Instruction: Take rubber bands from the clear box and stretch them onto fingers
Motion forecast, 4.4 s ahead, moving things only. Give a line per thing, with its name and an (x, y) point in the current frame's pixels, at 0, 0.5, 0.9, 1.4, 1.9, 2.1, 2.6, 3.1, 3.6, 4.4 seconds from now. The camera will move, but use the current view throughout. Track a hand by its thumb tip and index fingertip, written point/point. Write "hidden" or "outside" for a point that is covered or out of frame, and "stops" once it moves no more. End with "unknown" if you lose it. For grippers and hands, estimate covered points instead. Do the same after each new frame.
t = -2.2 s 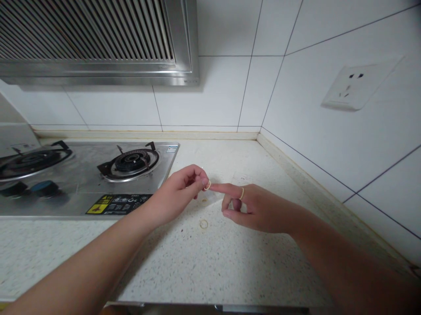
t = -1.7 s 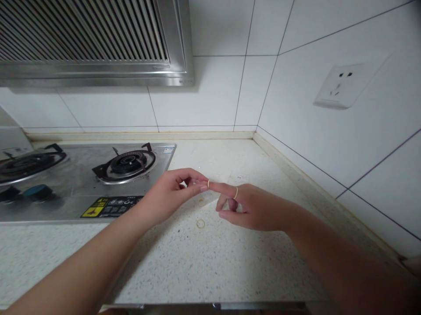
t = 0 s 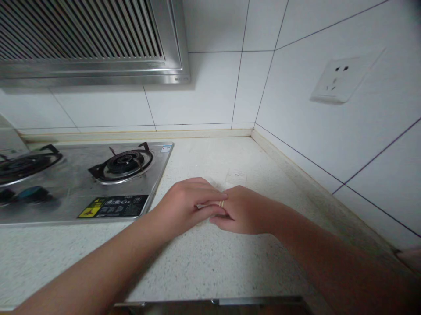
yellow rubber band: (198, 222) (198, 222) (198, 222) (198, 205) (199, 190) (200, 185) (203, 182) (208, 198) (215, 199) (221, 204)
left hand: (225, 211)/(231, 202) (222, 212)/(228, 199) (216, 204)/(219, 187) (199, 222)/(200, 227) (199, 190)/(198, 194) (200, 182)/(198, 186) (204, 183)/(207, 178) (222, 209)/(227, 189) (218, 204)/(225, 195) (227, 211)/(232, 198)
right hand: (216, 219)/(220, 219) (215, 219)/(221, 218) (218, 210)/(205, 197) (223, 199)/(209, 186) (222, 201)/(208, 187) (221, 205)/(204, 187) (220, 208)/(202, 181) (216, 221)/(208, 212) (216, 218)/(217, 217) (217, 217)/(219, 217)

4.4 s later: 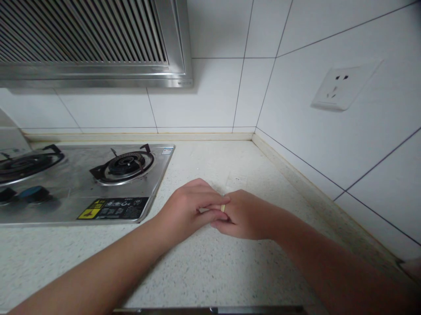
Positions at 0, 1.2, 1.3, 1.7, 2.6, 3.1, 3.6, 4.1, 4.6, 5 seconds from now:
left hand: (227, 216)/(233, 203) (202, 192)/(201, 195) (203, 196)/(201, 199) (201, 207)/(200, 204) (200, 210)/(204, 198) (199, 207)/(198, 203) (199, 207)/(201, 197) (198, 207)/(201, 200) (197, 205)/(196, 204) (195, 206)/(196, 203)
right hand: (217, 221)/(219, 222) (223, 204)/(208, 189) (223, 204)/(208, 189) (223, 205)/(208, 191) (223, 208)/(209, 192) (222, 209)/(209, 192) (223, 209)/(209, 192) (223, 210)/(211, 195) stops

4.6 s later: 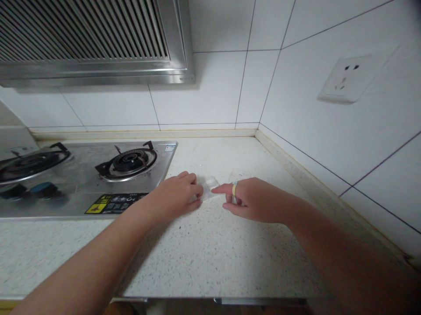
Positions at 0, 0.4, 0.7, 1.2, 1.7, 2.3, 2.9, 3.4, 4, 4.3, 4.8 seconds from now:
yellow rubber band: hidden hidden hidden (209, 175) (207, 176) (212, 194) (218, 193) (220, 195) (221, 199) (223, 199) (225, 198)
left hand: (200, 200)/(200, 199) (198, 201)/(199, 198) (197, 195)/(198, 194) (207, 179)/(210, 178) (206, 180)/(208, 177) (220, 199)/(230, 189) (221, 200)/(229, 188) (222, 204)/(223, 190) (226, 209)/(227, 191) (222, 204)/(228, 196) (227, 208)/(231, 185)
right hand: (227, 206)/(213, 190) (227, 207)/(214, 191) (227, 206)/(214, 191) (226, 204)/(208, 177) (227, 206)/(208, 176) (223, 218)/(219, 211) (222, 217)/(223, 213) (222, 217)/(210, 205) (220, 216)/(207, 205) (221, 216)/(220, 211) (220, 215)/(207, 204)

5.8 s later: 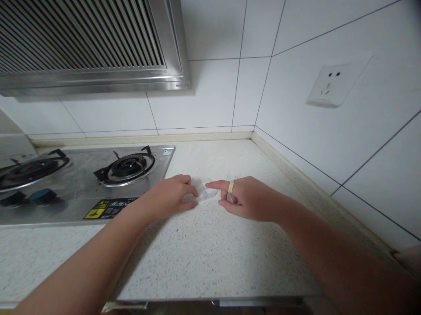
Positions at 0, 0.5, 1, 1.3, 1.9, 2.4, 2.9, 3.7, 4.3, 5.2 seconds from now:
yellow rubber band: hidden hidden hidden hidden hidden hidden (200, 174) (204, 177) (206, 186) (213, 199)
clear plastic compartment box: (203, 192) (203, 192) (203, 192) (202, 193) (200, 196) (195, 200) stops
left hand: (196, 202)/(198, 199) (196, 203)/(194, 200) (198, 192)/(198, 193) (194, 197)/(194, 198) (191, 199)/(192, 200) (184, 203)/(187, 207) (201, 176)/(200, 180) (204, 179)/(201, 178) (211, 191)/(212, 183) (216, 204)/(225, 193)
right hand: (222, 202)/(207, 186) (223, 205)/(208, 188) (222, 205)/(208, 189) (221, 207)/(206, 189) (234, 176)/(208, 164) (236, 170)/(209, 169) (242, 168)/(207, 174) (228, 186)/(202, 179) (224, 208)/(198, 191) (213, 237)/(199, 220)

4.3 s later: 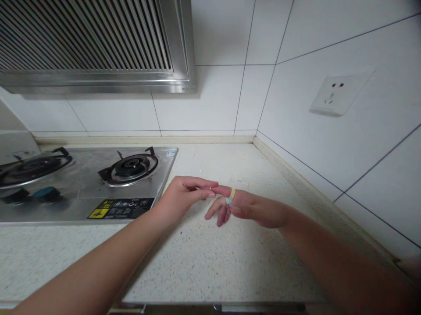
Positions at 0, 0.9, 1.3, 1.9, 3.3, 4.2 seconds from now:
yellow rubber band: (210, 189) (218, 203) (221, 203) (225, 205) hidden hidden
left hand: (216, 195)/(217, 186) (221, 208)/(230, 197) (222, 213)/(227, 194) (228, 217)/(235, 197) (197, 177)/(200, 184) (217, 200)/(224, 199)
right hand: (231, 212)/(203, 194) (218, 241)/(203, 223) unknown

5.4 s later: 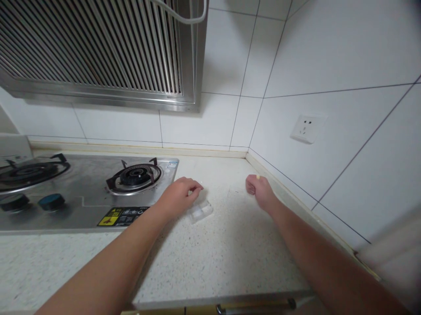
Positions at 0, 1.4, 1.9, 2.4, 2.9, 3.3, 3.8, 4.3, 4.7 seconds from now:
left hand: (199, 189)/(203, 191) (203, 195)/(204, 198) stops
right hand: (242, 177)/(243, 184) (250, 173)/(250, 176) (241, 181)/(244, 182) (239, 185)/(243, 188) (232, 186)/(229, 168) (237, 182)/(238, 165) (238, 182)/(243, 164) (243, 182)/(243, 172) (259, 169)/(250, 162)

